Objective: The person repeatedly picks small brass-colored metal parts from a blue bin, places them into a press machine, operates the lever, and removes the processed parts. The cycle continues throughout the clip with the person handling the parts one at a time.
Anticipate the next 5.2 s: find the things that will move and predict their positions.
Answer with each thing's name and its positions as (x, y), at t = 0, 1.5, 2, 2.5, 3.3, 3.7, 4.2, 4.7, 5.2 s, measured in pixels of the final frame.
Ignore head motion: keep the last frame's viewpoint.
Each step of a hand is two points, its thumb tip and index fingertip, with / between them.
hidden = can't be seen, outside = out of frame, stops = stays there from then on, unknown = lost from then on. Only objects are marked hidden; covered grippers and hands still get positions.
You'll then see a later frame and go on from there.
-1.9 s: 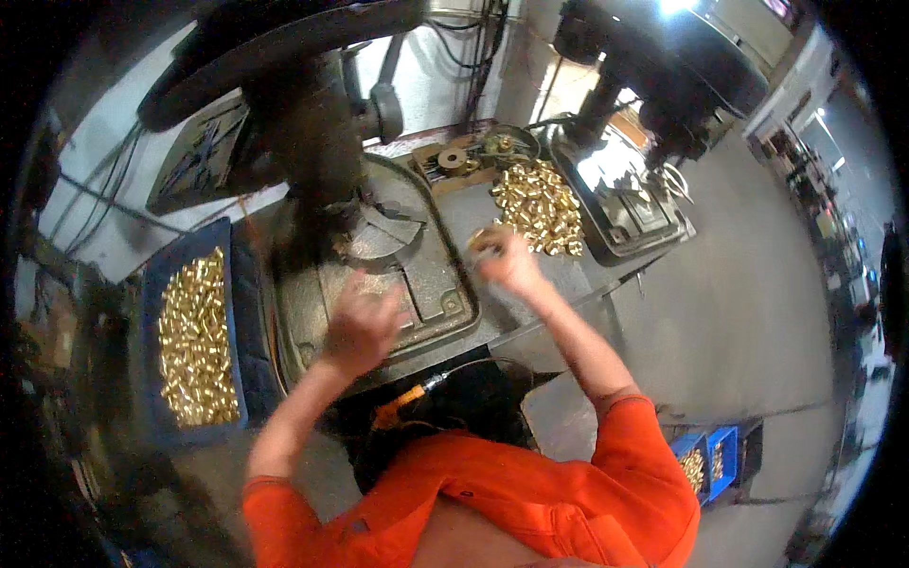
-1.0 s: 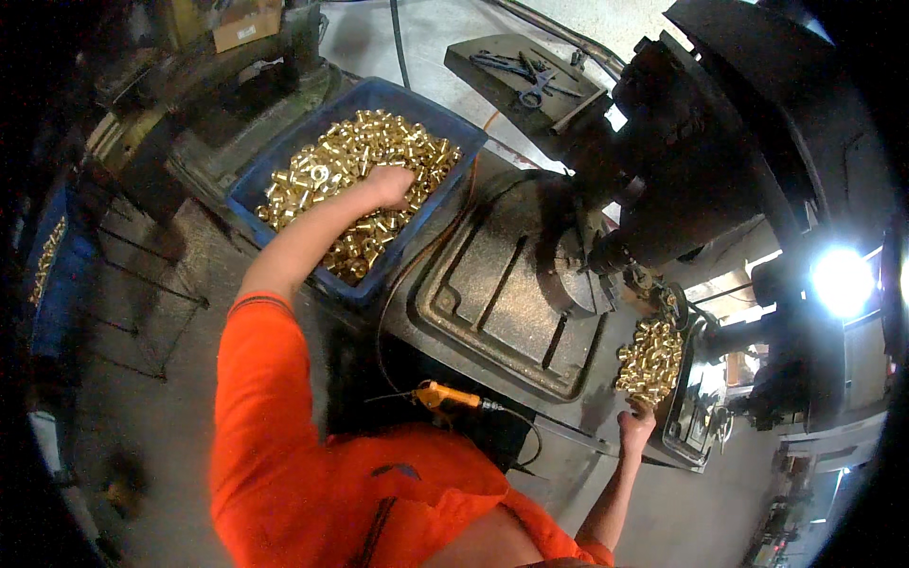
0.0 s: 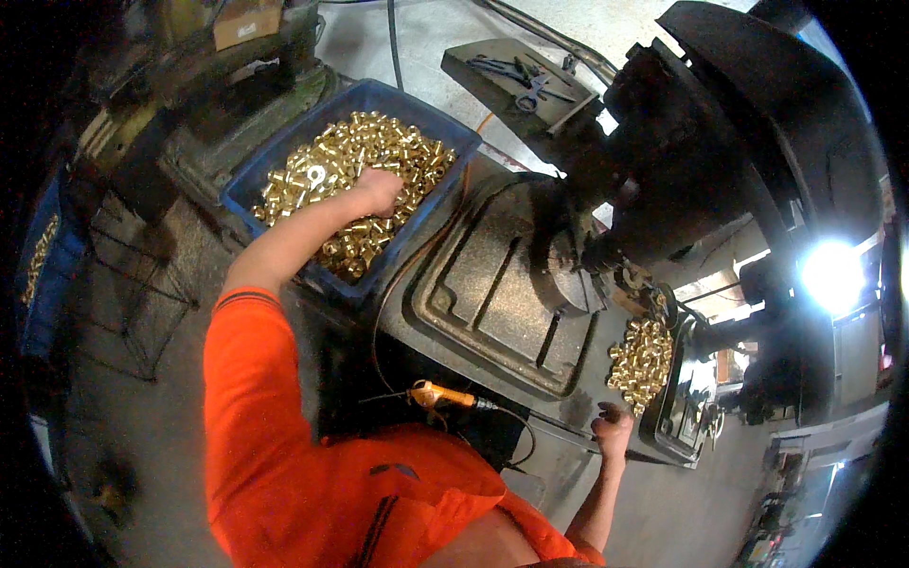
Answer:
press feed lever: (727, 227) (727, 227) (727, 227) (729, 227) (700, 309) (744, 260) (695, 314) (725, 224) (725, 224)
small brass fitting: hidden (528, 376) (541, 275) (542, 278) (542, 278) (552, 272) (551, 270) (553, 317) (620, 363)
left hand: (384, 209)/(381, 200) (532, 372)/(529, 371) (545, 269)/(536, 270) (549, 271)/(539, 271) (547, 266)/(538, 269) (547, 285)/(554, 272) (543, 287)/(552, 275) (549, 322)/(560, 312) (539, 346)/(555, 338)
right hand: (599, 422)/(604, 405) (547, 400)/(534, 389) (599, 404)/(589, 386) (772, 227)/(775, 216) (709, 394)/(697, 405) (815, 297)/(807, 295) (695, 403)/(686, 412) (573, 383)/(594, 345) (609, 381)/(611, 365)

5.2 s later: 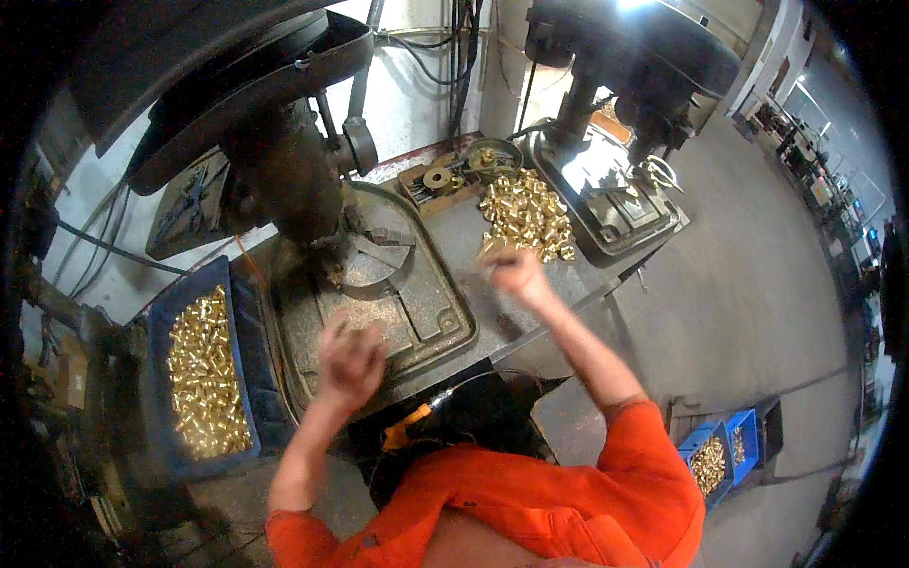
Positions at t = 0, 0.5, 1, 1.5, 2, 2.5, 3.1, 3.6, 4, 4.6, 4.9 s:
press feed lever: (359, 88) (359, 88) (359, 88) (359, 88) (359, 88) (359, 88) (359, 88) (389, 69) (361, 199) (406, 91) (395, 145)
small brass fitting: (489, 256) (541, 209) hidden hidden hidden hidden hidden hidden hidden hidden hidden
small brass fitting: hidden hidden hidden hidden (335, 383) (402, 379) (350, 285) (355, 284) (356, 285) (342, 281) (347, 279)
left hand: (382, 345)/(379, 329) (206, 418)/(195, 411) (222, 369)/(217, 358) (236, 348)/(237, 343) (336, 402)/(334, 373) (392, 386)/(408, 375) (344, 278)/(344, 281) (346, 275)/(347, 278) (347, 277)/(347, 282) (351, 285)/(337, 274) (352, 293)/(348, 280)
right hand: (495, 279)/(485, 265) (535, 207)/(543, 205) (545, 229)/(541, 210) (558, 295)/(545, 284) (406, 386)/(374, 392) (438, 364)/(422, 374) (492, 308)/(469, 306) outside (567, 216)/(564, 220) outside/(494, 1) (545, 97)/(551, 128)

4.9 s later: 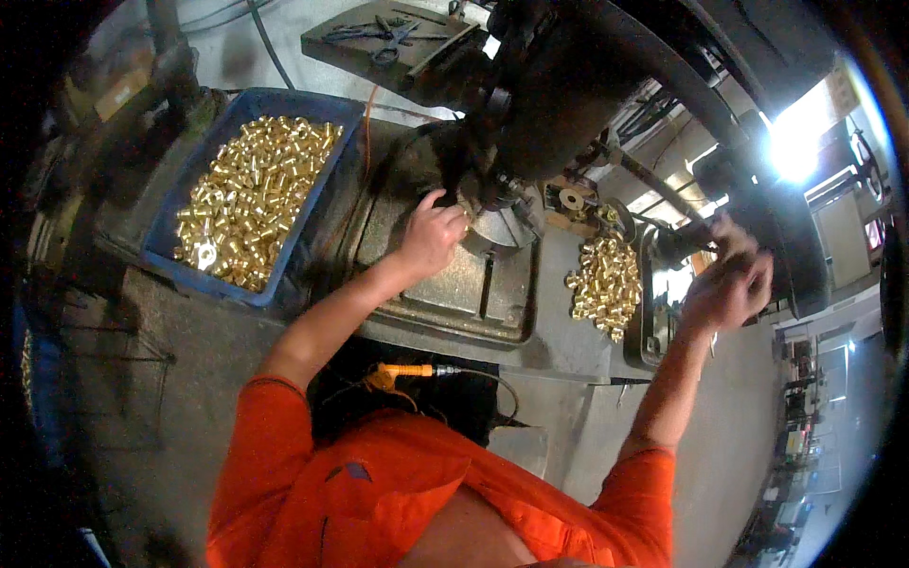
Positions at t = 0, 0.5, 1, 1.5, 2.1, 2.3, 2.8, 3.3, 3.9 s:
press feed lever: (659, 186) (653, 217) (650, 112) stops
small brass fitting: (466, 220) (459, 223) (511, 301) (624, 321) hidden hidden hidden hidden hidden
small brass fitting: hidden hidden hidden hidden hidden hidden hidden (360, 261) (454, 345)
left hand: (460, 234)/(467, 221) (459, 232)/(463, 220) (504, 320)/(523, 302) (296, 206)/(298, 182) (272, 201)/(275, 186) (284, 190)/(290, 183) (299, 173)/(300, 166) (363, 242)/(365, 251) (453, 325)/(459, 345)
right hand: (750, 249)/(734, 265) (675, 296)/(702, 283) (501, 337)/(502, 313) (617, 313)/(629, 316) (625, 328)/(626, 316) (619, 345)/(620, 334) (603, 366)/(602, 351) (477, 355)/(458, 325) (485, 363)/(474, 363)

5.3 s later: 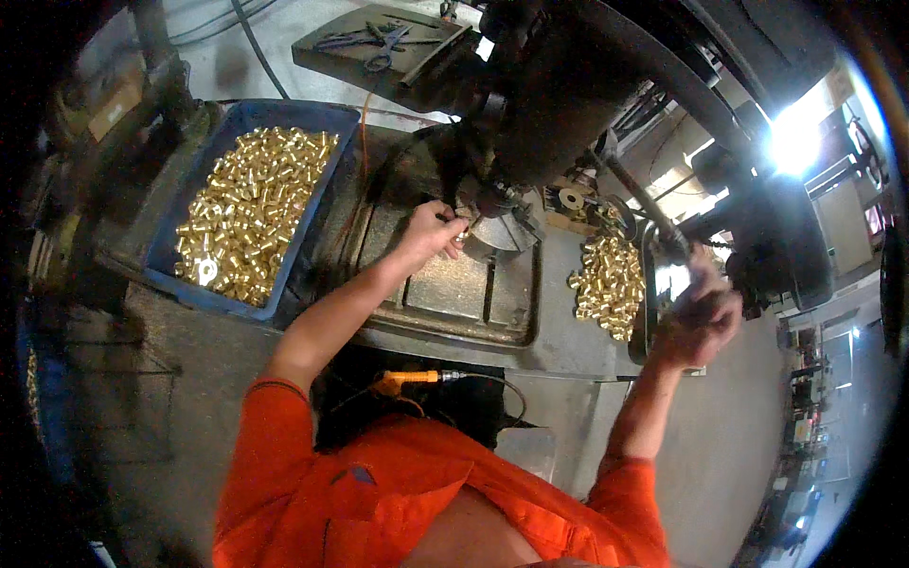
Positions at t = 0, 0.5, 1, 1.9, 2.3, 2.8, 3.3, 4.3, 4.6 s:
press feed lever: (646, 203) (658, 194) (656, 194) (639, 112) stops
small brass fitting: (462, 234) (461, 227) (466, 220) (514, 307) (610, 318) hidden hidden hidden hidden
small brass fitting: hidden hidden hidden hidden hidden hidden hidden (447, 335) (465, 322)
left hand: (466, 220)/(458, 222) (457, 216)/(452, 217) (460, 239)/(465, 226) (501, 324)/(516, 308) (399, 258)/(409, 239) (259, 220)/(258, 206) (290, 190)/(290, 188) (440, 312)/(454, 340) (456, 300)/(469, 315)
right hand: (715, 303)/(705, 314) (740, 252)/(719, 262) (733, 253)/(720, 273) (498, 346)/(499, 320) (605, 314)/(609, 308) (619, 318)/(625, 304) (590, 373)/(589, 354) (487, 366)/(470, 356) (502, 349)/(487, 338)

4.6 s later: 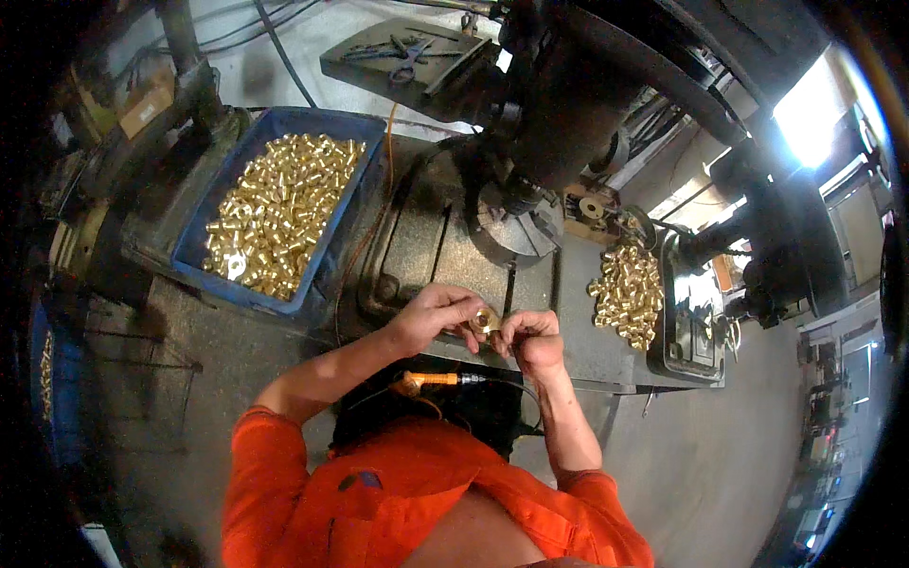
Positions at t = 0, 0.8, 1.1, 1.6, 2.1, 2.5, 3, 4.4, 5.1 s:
press feed lever: (650, 116) (650, 116) (654, 118) (637, 217) (678, 154) (653, 213) (653, 128) stops
small brass fitting: (484, 324) (485, 238) (484, 236) (485, 239) (484, 230) (488, 227) (488, 247) (605, 319) hidden
left hand: (476, 301)/(488, 316) (488, 227)/(481, 228) (488, 225)/(479, 225) (485, 225)/(477, 225) (485, 238)/(484, 221) (482, 246)/(488, 235) (489, 259)/(497, 241) (303, 216)/(304, 209) (306, 215)/(308, 210)
right hand: (520, 351)/(505, 339) (676, 187)/(665, 178) (742, 110)/(738, 96) (677, 324)/(675, 338) (789, 169)/(773, 170) (712, 299)/(699, 319) (637, 327)/(659, 289) (603, 325)/(606, 309) (585, 369)/(586, 349)

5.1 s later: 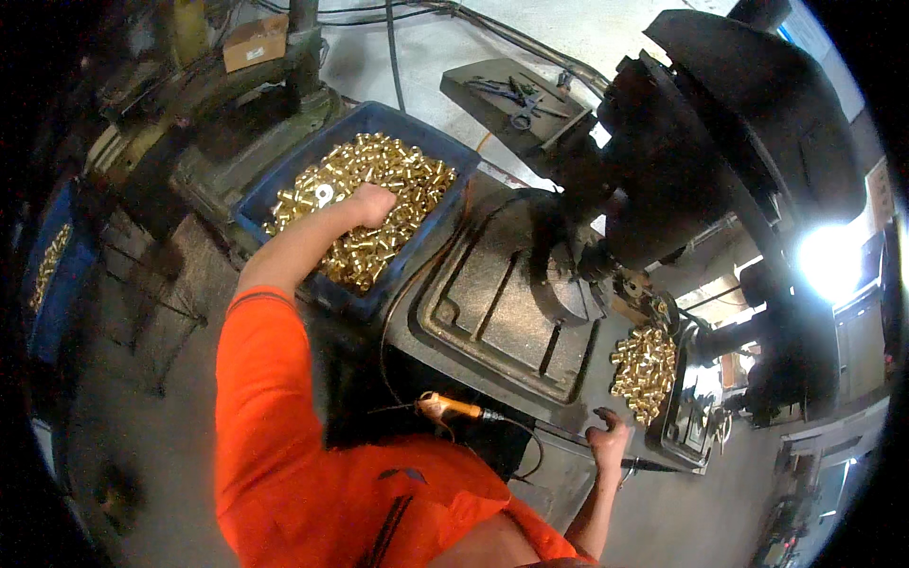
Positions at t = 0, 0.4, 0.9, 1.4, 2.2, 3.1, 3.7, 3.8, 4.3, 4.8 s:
press feed lever: (717, 238) (717, 238) (717, 238) (717, 238) (720, 230) (717, 289) (699, 308) (689, 314) (705, 230) hidden
small brass fitting: hidden (396, 190) (500, 381) (520, 362) (540, 291) (543, 287) (550, 281) (551, 280) (554, 317) hidden
left hand: (374, 217)/(377, 212) (400, 199)/(399, 191) (499, 369)/(507, 376) (524, 348)/(522, 353) (547, 280)/(538, 281) (542, 282)/(535, 273) (538, 297)/(548, 288) (538, 297)/(547, 289) (546, 322)/(561, 312) (552, 370)/(579, 358)
right hand: (595, 429)/(600, 411) (591, 437)/(593, 414) (511, 419)/(503, 401) (563, 407)/(552, 399) (779, 211)/(780, 200) (778, 337)/(764, 339) (725, 385)/(712, 401) (698, 396)/(689, 411) (601, 389)/(612, 359) (561, 391)/(561, 367)

